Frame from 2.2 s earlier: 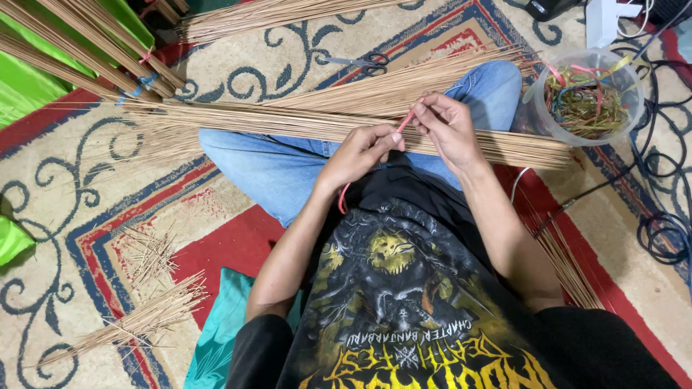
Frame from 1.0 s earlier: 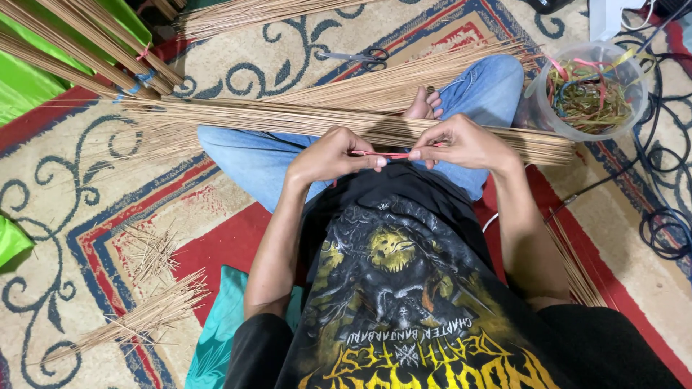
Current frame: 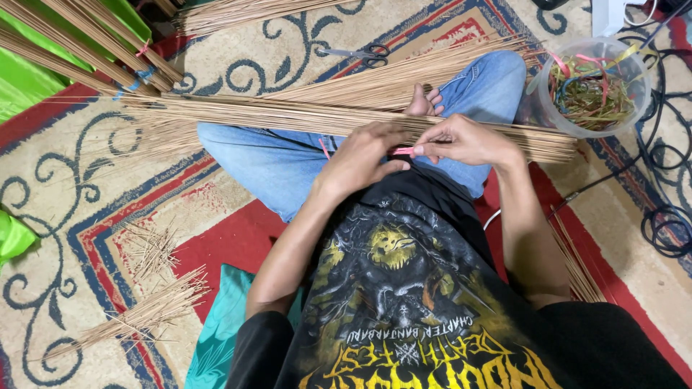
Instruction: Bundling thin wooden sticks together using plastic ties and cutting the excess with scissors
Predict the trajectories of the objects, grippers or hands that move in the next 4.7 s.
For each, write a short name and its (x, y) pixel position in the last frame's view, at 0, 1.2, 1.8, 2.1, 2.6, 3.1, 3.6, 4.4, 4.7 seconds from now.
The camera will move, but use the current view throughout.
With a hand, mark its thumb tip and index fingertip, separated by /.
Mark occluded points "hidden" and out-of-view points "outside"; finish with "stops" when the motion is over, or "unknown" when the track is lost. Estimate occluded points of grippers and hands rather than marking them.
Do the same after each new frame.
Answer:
pink plastic tie string: (402, 151) (403, 147) (408, 155) (406, 136) (402, 140) (398, 148) (400, 132) (392, 139) (381, 127)
left hand: (409, 167)/(412, 140) (398, 152)/(389, 162) (397, 153)/(393, 157) (400, 146)/(406, 147) (392, 135)/(398, 129) (393, 148)/(391, 145) (397, 132)/(394, 143) (386, 132)/(391, 128) (376, 117)/(380, 116)
right hand: (421, 153)/(414, 158) (416, 145)/(417, 146) (424, 163)/(419, 168) (412, 129)/(409, 133) (402, 130)/(397, 132) (403, 155)/(403, 153) (401, 139)/(402, 141) (397, 149)/(390, 142) (385, 135)/(384, 129)

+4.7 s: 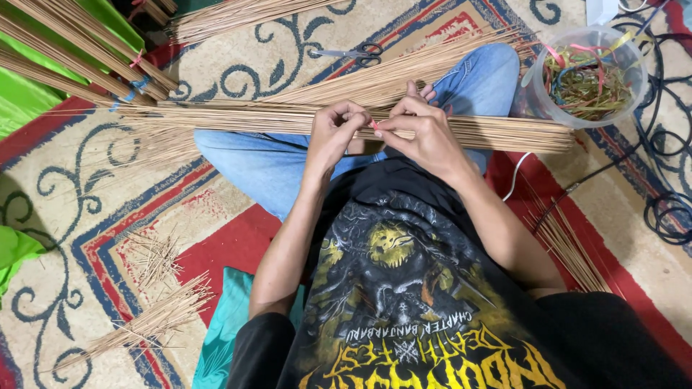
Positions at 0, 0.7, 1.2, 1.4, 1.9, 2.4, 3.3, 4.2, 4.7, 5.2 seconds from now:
pink plastic tie string: (374, 126) (389, 114) (393, 116) (391, 114) (388, 111) (399, 113) (405, 105) (389, 110) (380, 113) (371, 119)
left hand: (369, 117)/(372, 116) (382, 114)/(383, 118) (391, 123)/(391, 123) (387, 124)/(389, 123) (382, 120)/(386, 122) (388, 126)/(393, 124) (403, 126)/(394, 102) (373, 105)/(381, 106) (353, 95)/(360, 96) (347, 92)/(351, 88)
right hand: (378, 135)/(376, 129) (392, 109)/(391, 111) (395, 113)/(396, 119) (391, 114)/(395, 117) (385, 120)/(391, 116) (397, 115)/(435, 108) (401, 108)/(428, 95) (391, 113)/(394, 104) (388, 122)/(387, 113) (377, 130)/(374, 121)

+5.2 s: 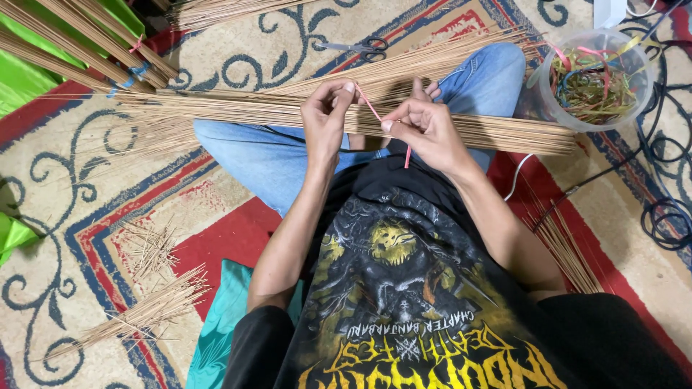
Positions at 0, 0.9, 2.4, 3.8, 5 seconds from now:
pink plastic tie string: (376, 115) (371, 116) (379, 119) (387, 115) (393, 114)
left hand: (353, 86)/(358, 81) (360, 91)/(369, 93) (371, 101)/(380, 98) (393, 120)/(390, 109) (370, 105)/(375, 108)
right hand: (382, 126)/(380, 117) (375, 126)/(373, 119) (386, 125)/(383, 118) (391, 127)/(393, 118) (409, 103)/(410, 99)

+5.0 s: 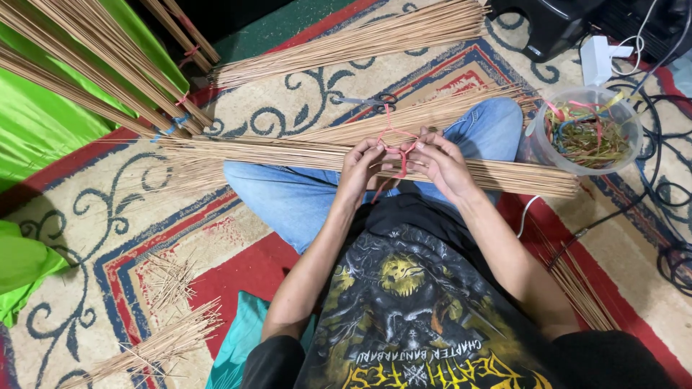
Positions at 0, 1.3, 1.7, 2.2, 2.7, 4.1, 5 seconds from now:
pink plastic tie string: (402, 155) (401, 157) (401, 162) (399, 155) (396, 154) (385, 167) (397, 177)
left hand: (382, 147)/(386, 149) (392, 151)/(396, 152) (407, 167)/(406, 159) (382, 146)/(384, 145) (369, 137)/(373, 136) (366, 178)/(363, 183) (362, 174)/(361, 174)
right hand: (417, 145)/(417, 142) (406, 155)/(405, 155) (404, 158)/(403, 159) (418, 144)/(418, 146) (429, 133)/(426, 136) (434, 169)/(426, 165) (409, 171)/(403, 168)

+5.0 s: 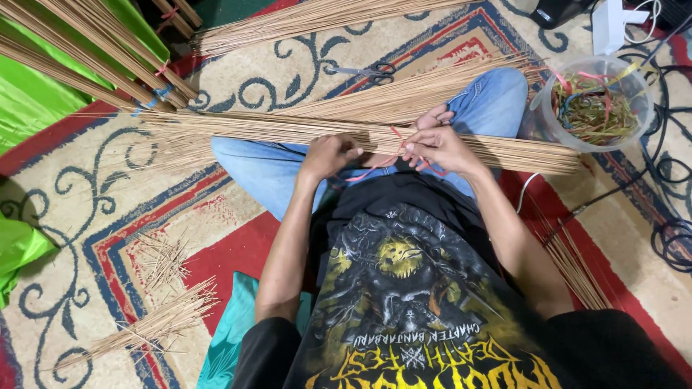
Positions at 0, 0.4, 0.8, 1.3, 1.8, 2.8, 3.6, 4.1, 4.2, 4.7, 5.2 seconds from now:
left hand: (360, 152)/(358, 150) (396, 148)/(398, 142) (394, 151)/(397, 146) (394, 150)/(396, 150) (394, 155)/(400, 147) (390, 157)/(392, 162) (386, 150)/(387, 146) (394, 157)/(397, 144) (394, 154)/(399, 145) (378, 141)/(382, 143) (393, 136)/(394, 140)
right hand: (409, 148)/(402, 145) (402, 152)/(399, 153) (405, 145)/(400, 137) (405, 140)/(404, 137) (404, 147)/(403, 140) (401, 158)/(397, 153) (408, 131)/(402, 122) (401, 138)/(401, 138) (403, 134)/(405, 135) (410, 147)/(410, 153) (398, 149)/(399, 155)

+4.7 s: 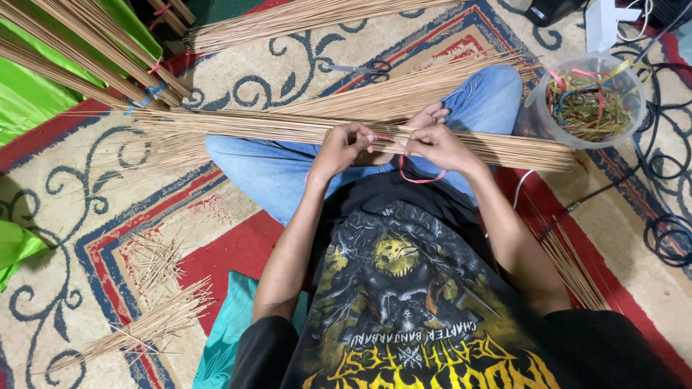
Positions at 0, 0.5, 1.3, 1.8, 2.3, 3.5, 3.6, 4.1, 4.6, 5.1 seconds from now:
pink plastic tie string: (400, 150) (393, 144) (385, 141) (387, 149) (384, 148) (389, 140) (386, 143) (381, 138) (372, 141) (359, 113)
left hand: (373, 139)/(378, 140) (388, 134)/(389, 137) (384, 146)/(384, 145) (385, 153)/(385, 149) (383, 152)/(383, 151) (382, 147)/(385, 143) (383, 148)/(386, 144) (378, 144)/(380, 139) (374, 126)/(374, 122) (356, 95)/(360, 95)
right hand: (405, 145)/(405, 151) (393, 146)/(394, 152) (394, 142)/(388, 127) (393, 136)/(392, 132) (394, 130)/(390, 130) (404, 119)/(395, 124) (391, 131)/(388, 120) (404, 123)/(404, 117) (396, 106)/(396, 102) (400, 93)/(399, 94)

